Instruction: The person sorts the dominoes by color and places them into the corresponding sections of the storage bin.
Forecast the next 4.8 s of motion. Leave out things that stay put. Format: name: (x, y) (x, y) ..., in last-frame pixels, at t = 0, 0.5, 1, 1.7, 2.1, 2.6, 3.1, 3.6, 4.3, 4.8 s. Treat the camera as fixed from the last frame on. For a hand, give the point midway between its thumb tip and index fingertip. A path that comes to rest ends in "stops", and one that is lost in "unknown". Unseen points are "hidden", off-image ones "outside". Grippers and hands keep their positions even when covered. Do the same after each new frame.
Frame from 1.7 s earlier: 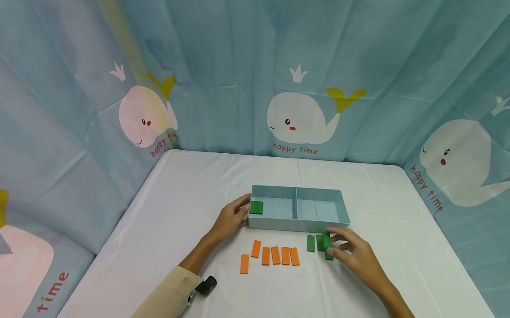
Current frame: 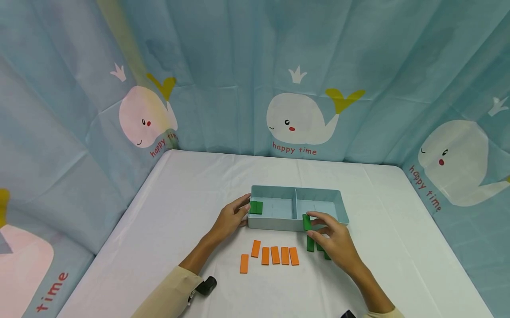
green domino: (307, 222) (299, 218) (291, 214) (286, 210) (282, 206) (276, 203) (272, 204) (269, 204) (268, 207) (266, 208)
right hand: (304, 226) (295, 221) (287, 218) (282, 212) (278, 207) (272, 204) (267, 203) (262, 204) stops

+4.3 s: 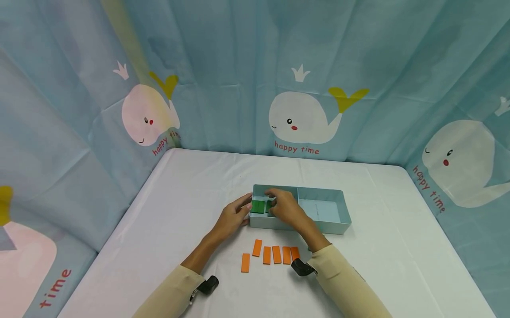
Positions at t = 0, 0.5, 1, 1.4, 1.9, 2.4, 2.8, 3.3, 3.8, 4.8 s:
right hand: (262, 203) (263, 203) (266, 199) (275, 199) (282, 207) (290, 217) (297, 225) (307, 234) (317, 241) (326, 250)

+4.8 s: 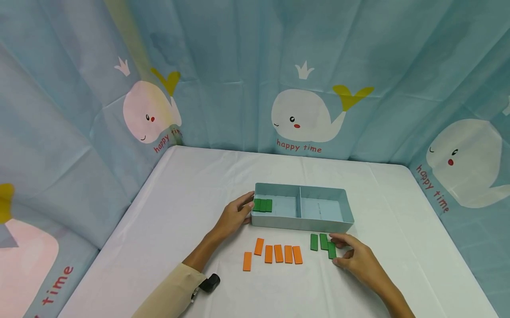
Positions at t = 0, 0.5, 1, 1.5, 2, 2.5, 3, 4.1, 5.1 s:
green domino: (331, 250) (332, 249) (331, 247) (328, 243) (323, 239) (319, 234) (310, 228) (293, 216) (279, 208)
right hand: (328, 250) (328, 248) (327, 246) (326, 245) (320, 241) (315, 237) (306, 231) (289, 219) (274, 209)

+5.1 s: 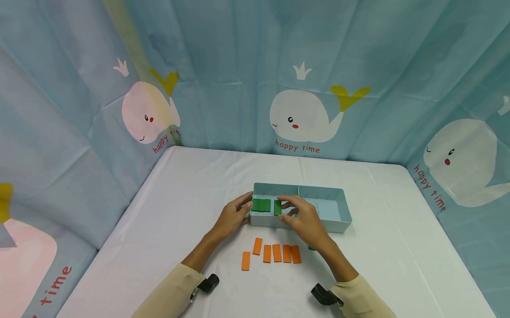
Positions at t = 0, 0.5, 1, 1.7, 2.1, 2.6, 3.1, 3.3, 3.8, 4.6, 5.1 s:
green domino: (277, 208) (273, 203) (269, 204) (259, 207) (256, 208) stops
right hand: (272, 209) (268, 203) (262, 203) (254, 206) (251, 208) (258, 204) (267, 205) (271, 207) (283, 213) (300, 225) (311, 231)

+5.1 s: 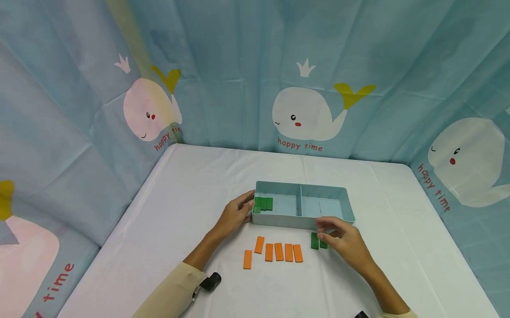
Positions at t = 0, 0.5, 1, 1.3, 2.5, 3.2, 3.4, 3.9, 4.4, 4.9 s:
green domino: (324, 243) (324, 243) (324, 243) (324, 241) (321, 239) (314, 229) (311, 226) (304, 221) (294, 215) (285, 209)
right hand: (313, 230) (319, 237) (321, 240) (320, 242) (318, 241) (312, 229) (309, 227) (301, 222) (290, 216) (282, 210)

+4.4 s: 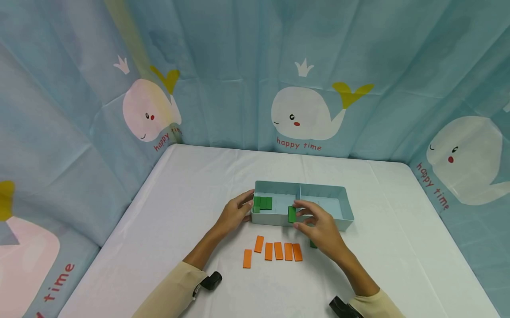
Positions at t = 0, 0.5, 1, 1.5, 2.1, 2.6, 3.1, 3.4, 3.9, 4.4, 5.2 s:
green domino: (292, 214) (284, 208) (276, 202) (274, 202) (268, 203) (266, 207) stops
right hand: (289, 216) (281, 209) (273, 202) (269, 200) (263, 202) (260, 205) (260, 206) (260, 204) (265, 202) (274, 203) (287, 218)

